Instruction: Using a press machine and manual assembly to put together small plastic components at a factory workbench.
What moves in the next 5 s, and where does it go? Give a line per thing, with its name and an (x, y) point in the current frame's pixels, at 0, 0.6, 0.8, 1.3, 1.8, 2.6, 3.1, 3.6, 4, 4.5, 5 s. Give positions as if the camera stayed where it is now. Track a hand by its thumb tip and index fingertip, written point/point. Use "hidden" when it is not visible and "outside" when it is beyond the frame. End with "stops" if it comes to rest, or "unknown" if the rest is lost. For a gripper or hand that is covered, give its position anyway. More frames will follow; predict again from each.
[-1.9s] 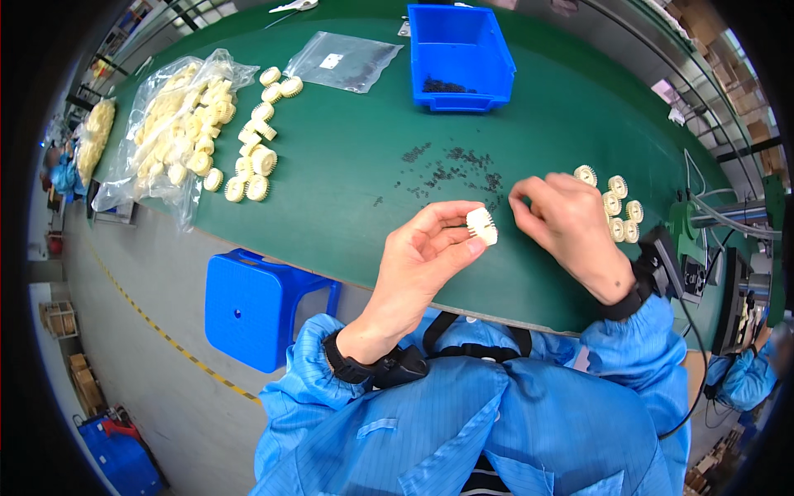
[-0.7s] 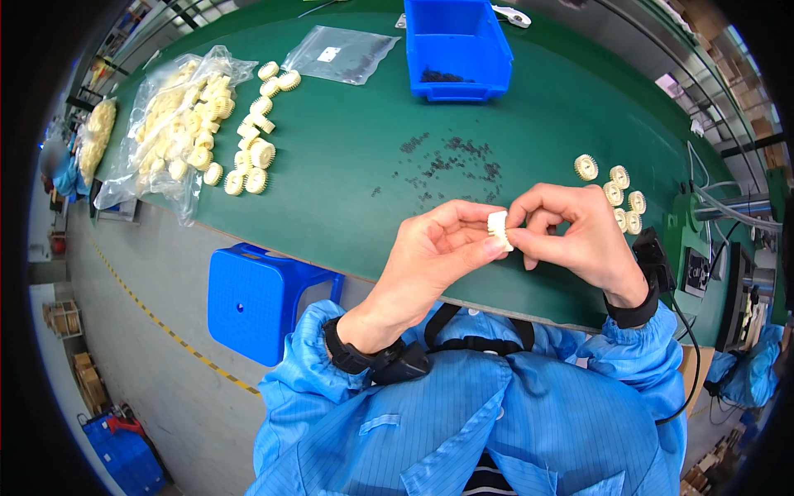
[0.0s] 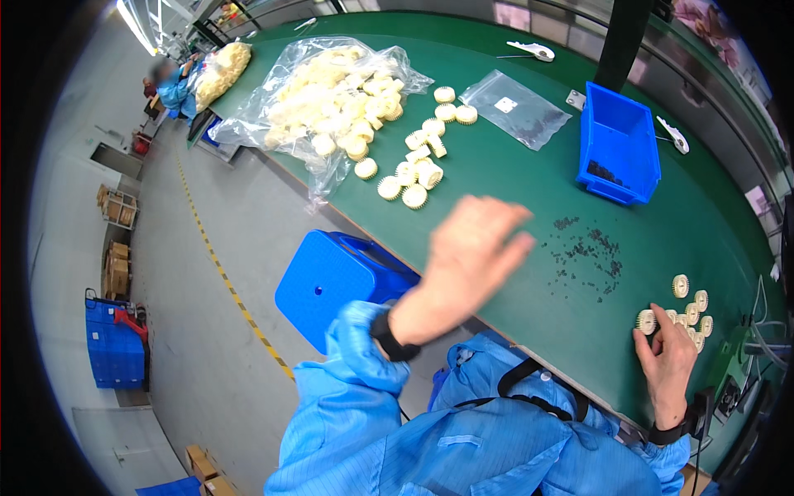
cream plastic gear: (646, 321) (652, 313) (654, 311) (659, 303) stops
cream plastic gear: (429, 174) (440, 178) (517, 236) (601, 298) (599, 300) (591, 272) (585, 254) (600, 303) (596, 292) (602, 311) (601, 310)
left hand: (522, 246)/(523, 218) (436, 190)/(440, 163) (506, 248)/(512, 219) (593, 310)/(600, 277) (592, 312)/(596, 278) (580, 257)/(600, 238) (579, 260)/(584, 235) (573, 307)/(608, 286) (576, 306)/(602, 274) (589, 323)/(598, 288) (587, 320)/(597, 285)
right hand: (642, 335)/(656, 307) (623, 279)/(629, 278) (623, 275)/(628, 278) (610, 304)/(613, 295) (608, 305)/(609, 295) (620, 285)/(626, 281) (622, 279)/(625, 276) (633, 289)/(635, 285) (628, 306)/(631, 299) (606, 319)/(610, 308) (619, 314)/(618, 306)

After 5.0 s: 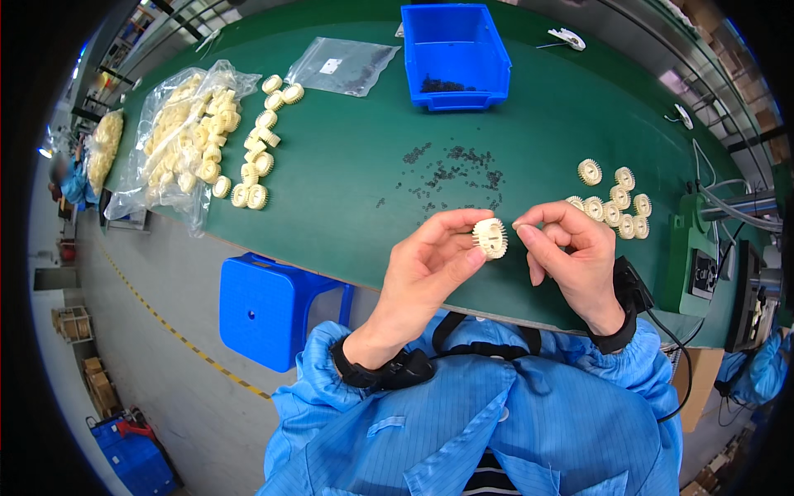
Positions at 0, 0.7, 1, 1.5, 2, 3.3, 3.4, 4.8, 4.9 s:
cream plastic gear: (490, 238) (450, 208) (440, 232) (479, 241) (482, 238) (591, 237) (585, 234) hidden hidden
cream plastic gear: (268, 136) (268, 136) (268, 136) (268, 136) (268, 136) (266, 139) (264, 137) (487, 251) (488, 252)
left hand: (482, 253)/(482, 211) (436, 230)/(451, 189) (440, 251)/(437, 206) (481, 257)/(471, 215) (484, 252)/(474, 213) (277, 146)/(268, 120) (268, 145)/(263, 120) (495, 273)/(489, 225) (495, 275)/(493, 227)
right hand: (522, 234)/(517, 225) (504, 235)/(507, 229) (504, 239)/(503, 235) (500, 239)/(498, 232) (501, 234)/(497, 228) (588, 250)/(593, 212) (577, 242)/(581, 207) (506, 251)/(509, 240) (506, 250)/(509, 236)

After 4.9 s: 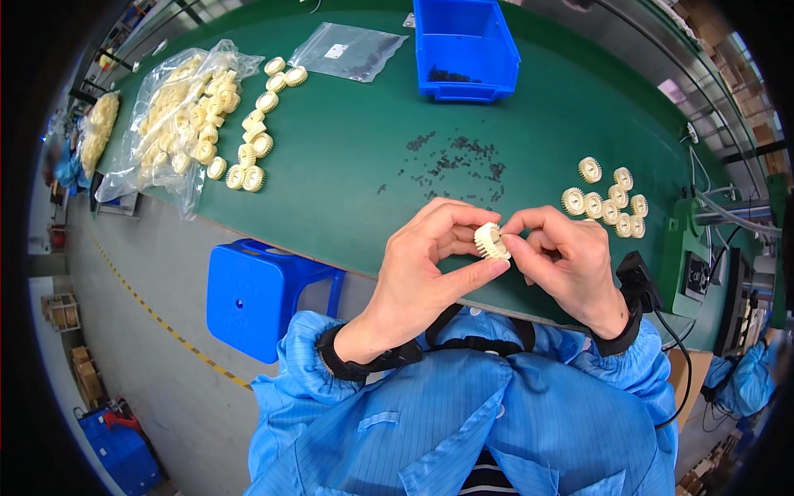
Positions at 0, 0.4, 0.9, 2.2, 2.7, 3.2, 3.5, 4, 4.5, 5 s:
cream plastic gear: (491, 242) (490, 238) (491, 253) hidden hidden (638, 245) stops
cream plastic gear: (247, 154) (247, 154) (247, 154) (229, 154) (440, 226) (502, 237) (504, 239) (501, 253) (531, 228) hidden
left hand: (497, 266)/(496, 218) (495, 261)/(494, 217) (487, 272)/(493, 232) (236, 156)/(218, 142) (443, 252)/(441, 201) (503, 258)/(502, 213) (505, 260)/(499, 219) (499, 273)/(502, 234) (428, 246)/(434, 196) (263, 170)/(250, 145)
right hand: (507, 242)/(511, 228) (507, 241)/(511, 231) (505, 255)/(496, 250) (529, 200)/(531, 189) (517, 174)/(524, 170) (520, 237)/(521, 228) (518, 241)/(519, 232) (509, 258)/(505, 260) (530, 250)/(534, 211) (522, 197)/(527, 197)

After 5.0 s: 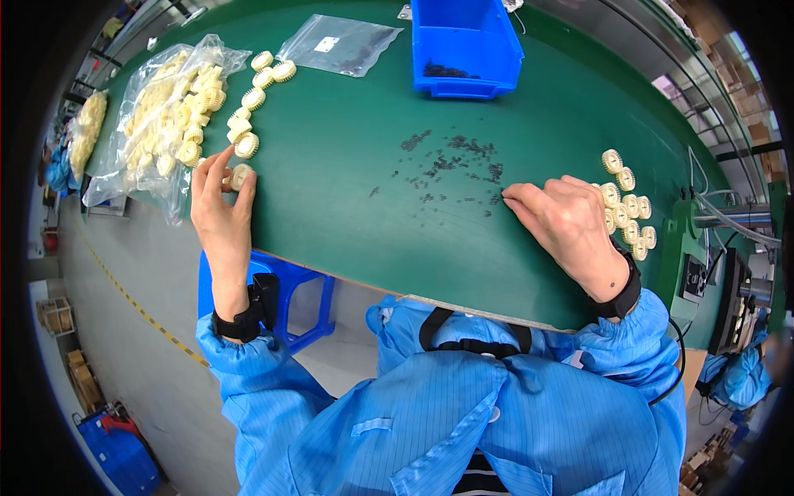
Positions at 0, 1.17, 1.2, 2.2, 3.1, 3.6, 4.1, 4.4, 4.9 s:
cream plastic gear: (241, 177) (504, 257) (503, 257) (516, 273) hidden hidden (582, 229) stops
cream plastic gear: (262, 61) (262, 61) (262, 61) (262, 61) (275, 94) (268, 86) (490, 256) (498, 251) (501, 262)
cream plastic gear: (239, 130) (239, 130) (239, 130) (239, 130) (238, 145) stops
cream plastic gear: (284, 71) (284, 71) (284, 71) (284, 71) (294, 96) (290, 85) stops
left hand: (248, 174)/(234, 148) (504, 276)/(500, 230) (503, 275)/(499, 230) (515, 292)/(519, 223) (293, 111)/(300, 82) (264, 114)/(274, 80) (484, 280)/(486, 227) (495, 269)/(493, 220) (494, 277)/(498, 237)
right hand: (520, 200)/(525, 200) (516, 256)/(518, 246) (516, 256)/(518, 246) (521, 297)/(520, 251) (526, 213)/(529, 205) (522, 211)/(522, 207) (507, 255)/(511, 244) (516, 252)/(516, 240) (512, 269)/(512, 255)

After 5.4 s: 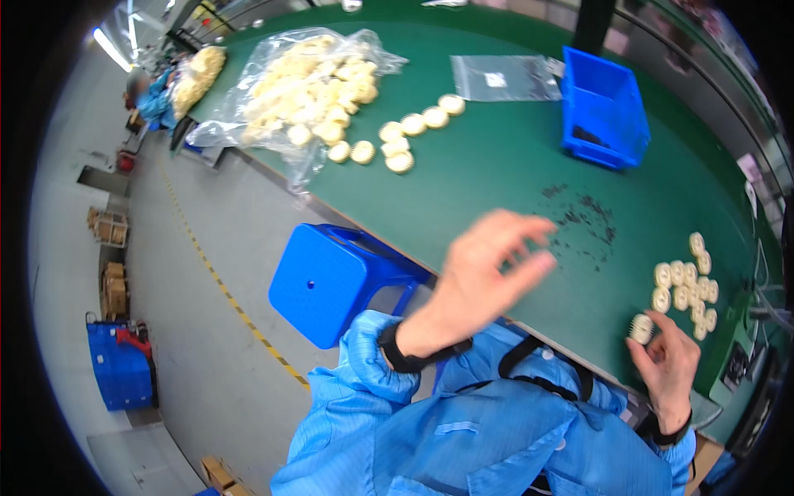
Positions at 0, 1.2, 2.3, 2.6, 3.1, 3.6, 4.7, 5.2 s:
cream plastic gear: (641, 329) hidden (678, 295) stops
cream plastic gear: (396, 146) (482, 219) (598, 304) (591, 298) (668, 329) (686, 326) stops
cream plastic gear: (399, 161) (399, 161) (399, 161) (399, 161) (433, 170) (468, 181) (594, 287) (589, 292)
left hand: (538, 265)/(545, 223) (465, 225)/(465, 197) (590, 327)/(598, 289) (584, 305)/(599, 269) (465, 175)/(458, 152) (458, 195)/(457, 164) (591, 295)/(592, 267) (588, 302)/(595, 268)
right hand: (635, 346)/(650, 313) (603, 263)/(604, 253) (599, 316)/(598, 307) (597, 323)/(608, 288) (666, 344)/(680, 325) (622, 265)/(629, 263) (611, 289)/(605, 287) (597, 307)/(602, 296)

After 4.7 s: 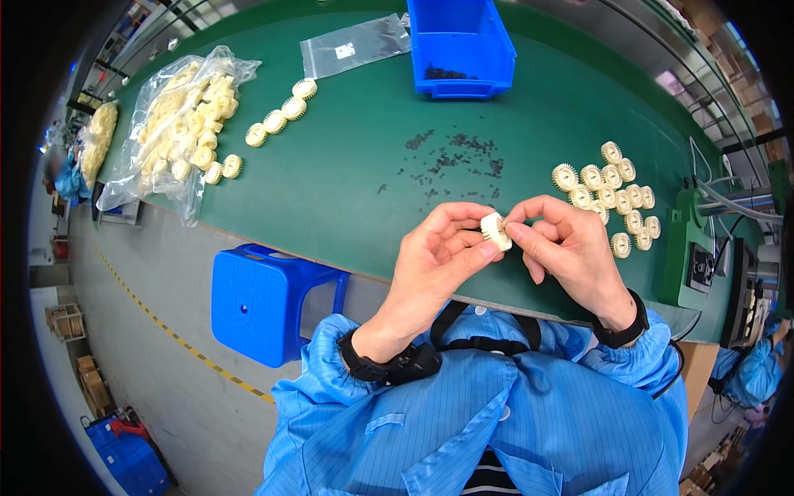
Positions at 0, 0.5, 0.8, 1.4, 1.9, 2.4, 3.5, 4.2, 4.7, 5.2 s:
cream plastic gear: (495, 231) (493, 237) (509, 256) hidden hidden hidden hidden (584, 219) stops
cream plastic gear: (274, 122) (274, 122) (274, 122) (268, 129) (316, 143) (495, 229) (506, 244) (543, 245) (557, 230) (557, 238)
cream plastic gear: (294, 108) (294, 108) (294, 108) (294, 108) (294, 108) (294, 108) (294, 108) (294, 108) (285, 104) (407, 183)
left hand: (491, 241)/(488, 210) (492, 249)/(492, 210) (501, 265)/(508, 217) (269, 145)/(266, 118) (315, 159)/(310, 120) (487, 243)/(490, 204) (501, 259)/(500, 220) (424, 198)/(426, 166) (289, 109)/(284, 87) (402, 205)/(399, 161)
right hand: (514, 228)/(510, 227) (507, 252)/(507, 238) (508, 277)/(508, 234) (544, 230)/(543, 201) (524, 200)/(531, 198) (522, 224)/(521, 219) (519, 243)/(517, 242) (547, 266)/(549, 232) (564, 251)/(571, 229) (579, 249)/(577, 242)

